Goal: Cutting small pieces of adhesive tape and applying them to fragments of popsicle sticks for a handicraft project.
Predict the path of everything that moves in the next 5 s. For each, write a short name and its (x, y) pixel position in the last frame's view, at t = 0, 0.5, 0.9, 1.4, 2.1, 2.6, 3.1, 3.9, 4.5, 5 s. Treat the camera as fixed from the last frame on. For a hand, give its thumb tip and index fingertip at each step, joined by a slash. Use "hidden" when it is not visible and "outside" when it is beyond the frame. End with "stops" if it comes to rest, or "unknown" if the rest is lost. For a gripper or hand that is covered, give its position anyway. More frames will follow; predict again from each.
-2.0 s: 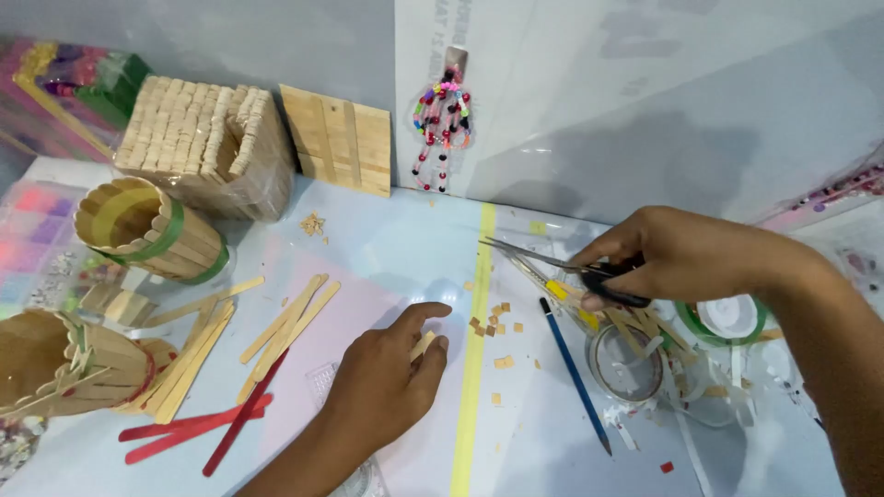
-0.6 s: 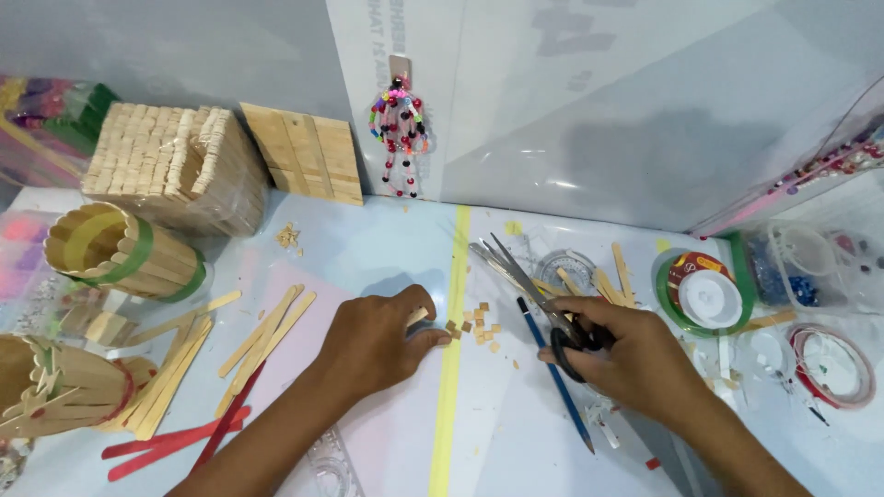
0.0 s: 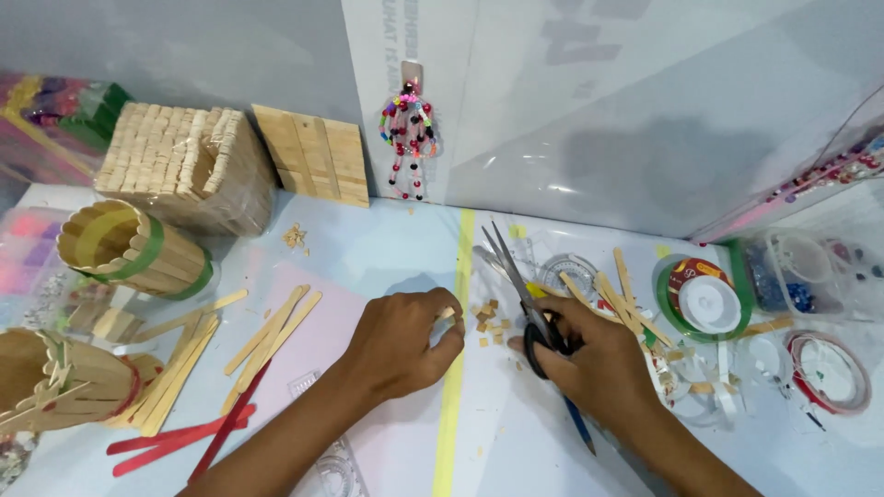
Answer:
black-handled scissors: (530, 308) (565, 438) (543, 453) (533, 453) stops
short popsicle stick piece: (445, 313) (456, 346) (467, 350) (460, 363) (461, 329) (475, 349) (493, 384) (498, 389) stops
left hand: (450, 333)/(453, 325) (457, 351)/(478, 334) (460, 361)/(484, 343) (470, 367)/(492, 356) (451, 340)/(481, 333) (472, 360)/(495, 328) (493, 392)/(501, 323) (498, 396)/(497, 320) stops
right hand: (518, 349)/(530, 309) (551, 460)/(542, 434) (542, 476)/(525, 463) (531, 488)/(517, 469) outside/(522, 468) (532, 494)/(519, 467) (529, 486)/(512, 468) (527, 478)/(506, 464) stops

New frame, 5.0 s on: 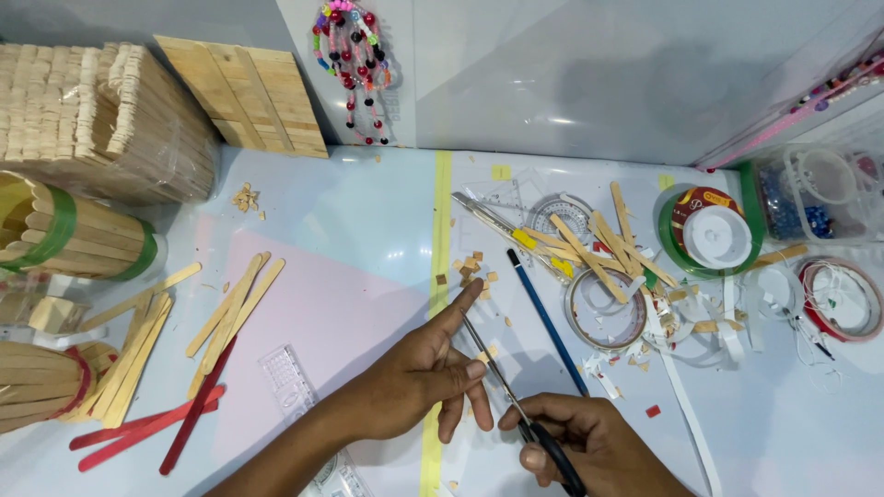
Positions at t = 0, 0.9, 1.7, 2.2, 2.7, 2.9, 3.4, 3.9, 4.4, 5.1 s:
black-handled scissors: (524, 417) (523, 422) (524, 425) (524, 425) (521, 428) (520, 428) (518, 427) (516, 434) (512, 431) (518, 427)
short popsicle stick piece: (485, 356) (477, 366) (477, 368) (475, 370) (473, 374) (472, 376) (469, 376) (467, 382) (464, 376) (470, 367)
left hand: (485, 369)/(483, 281) (468, 388)/(504, 351) (474, 386)/(501, 356) (472, 387)/(502, 359) (473, 389)/(497, 366) (470, 391)/(494, 367) (471, 397)/(499, 367) (469, 396)/(493, 374) (455, 393)/(495, 363) (481, 381)/(481, 271)
right hand: (520, 442)/(499, 426) (516, 453)/(500, 437) (518, 452)/(501, 439) (518, 454)/(502, 440) (515, 455)/(503, 449) (514, 455)/(501, 446) (514, 456)/(497, 447) (509, 462)/(500, 456) (503, 454)/(499, 458) (515, 465)/(498, 448)

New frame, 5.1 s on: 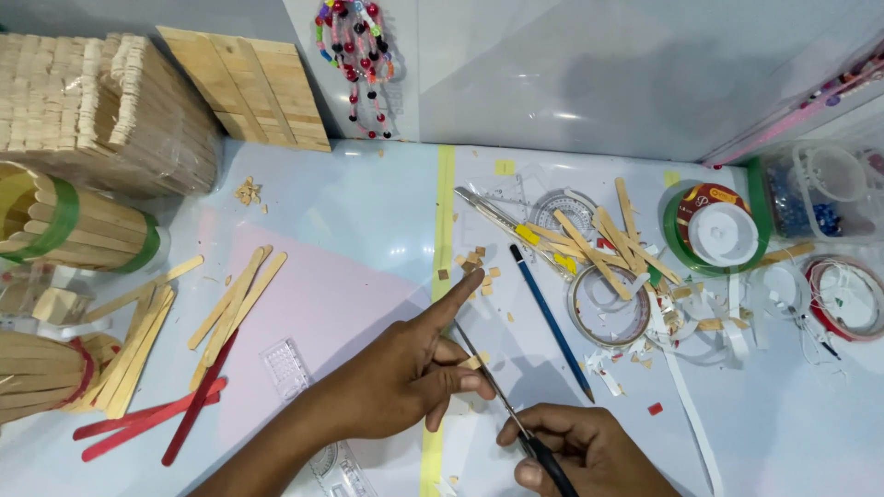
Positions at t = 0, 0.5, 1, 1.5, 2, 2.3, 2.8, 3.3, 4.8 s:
black-handled scissors: (519, 424) (518, 424) (515, 425) (512, 426) (512, 430) (511, 430) (530, 395) (516, 404) (523, 411)
short popsicle stick piece: (471, 363) (476, 364) (475, 365) (474, 366) (474, 370) (469, 371) (459, 348) hidden (481, 347)
left hand: (482, 377)/(483, 267) (486, 380)/(488, 272) (477, 379)/(504, 363) (471, 384)/(496, 370) (476, 382)/(497, 378) (476, 382)/(492, 383) (452, 352)/(489, 290) (442, 369)/(500, 310) (474, 349)/(489, 293)
right hand: (516, 462)/(499, 444) (510, 459)/(496, 444) (508, 456)/(497, 445) (504, 461)/(499, 452) (501, 462)/(498, 461) (499, 463)/(504, 465) (527, 417)/(507, 417) (503, 451)/(500, 418) (515, 440)/(500, 430)

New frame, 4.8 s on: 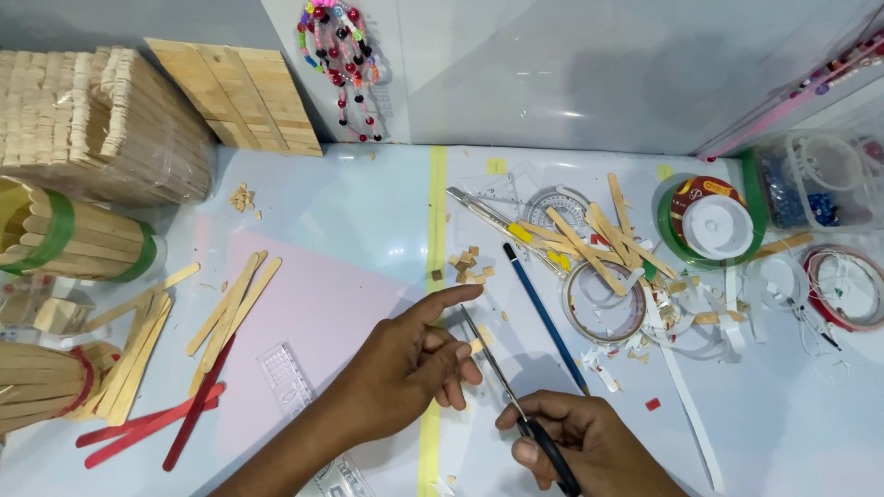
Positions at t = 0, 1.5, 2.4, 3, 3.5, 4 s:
black-handled scissors: (519, 410) (515, 408) (509, 402) (486, 394) (481, 394) (479, 392)
short popsicle stick piece: (474, 347) (479, 355) (468, 346) (439, 337) (435, 337) (432, 340)
left hand: (466, 349)/(481, 293) (469, 356)/(482, 286) (455, 349)/(470, 270) (437, 352)/(468, 341) (418, 352)/(459, 346) (419, 347)/(460, 339)
right hand: (511, 438)/(497, 429) (513, 442)/(493, 429) (502, 430)/(486, 416) (479, 425)/(469, 414) (470, 420)/(467, 420) (466, 419)/(464, 414)

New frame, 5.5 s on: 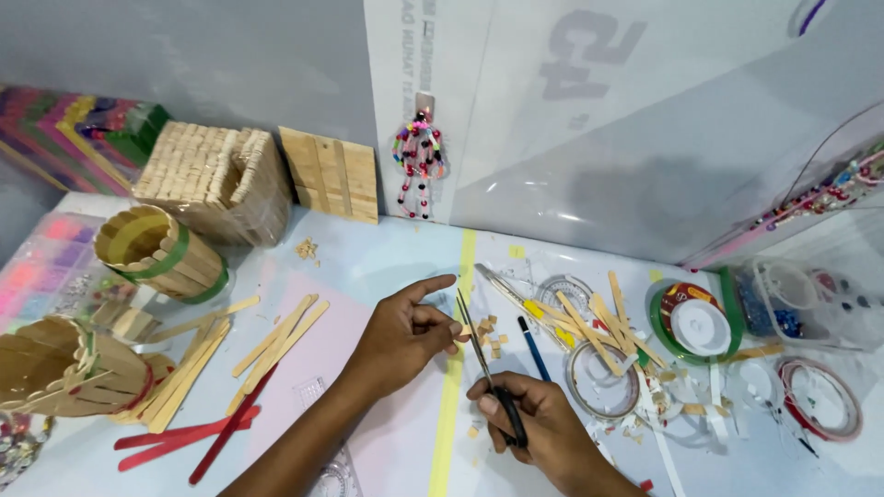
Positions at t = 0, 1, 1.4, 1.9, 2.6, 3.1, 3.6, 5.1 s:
black-handled scissors: (489, 380) (484, 381) (480, 389) (478, 392) (482, 388) (486, 390) (479, 396) (478, 394)
short popsicle stick piece: (464, 334) (463, 338) (455, 339) (453, 339) (453, 333) (445, 329) (453, 338) (456, 344)
left hand: (461, 326)/(457, 281) (464, 330)/(455, 289) (443, 340)/(481, 309) (446, 348)/(476, 338) (433, 346)/(475, 314) (432, 329)/(446, 283) (445, 343)/(460, 279) (441, 347)/(473, 294)
right hand: (481, 395)/(469, 398) (476, 398)/(464, 399) (470, 406)/(463, 405) (467, 407)/(460, 409) (468, 404)/(466, 405) (476, 408)/(465, 404) (470, 416)/(458, 411) (468, 413)/(457, 411)

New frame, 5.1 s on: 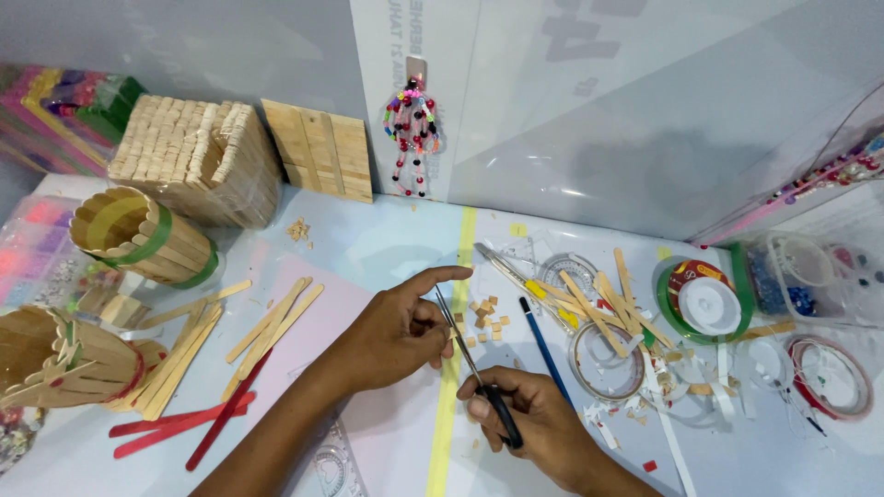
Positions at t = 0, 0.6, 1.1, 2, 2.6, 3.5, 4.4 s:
left hand: (440, 333)/(473, 277) (438, 333)/(472, 273) (441, 333)/(474, 270) (438, 337)/(469, 334) (442, 323)/(450, 248) (446, 334)/(450, 249) (439, 334)/(471, 331)

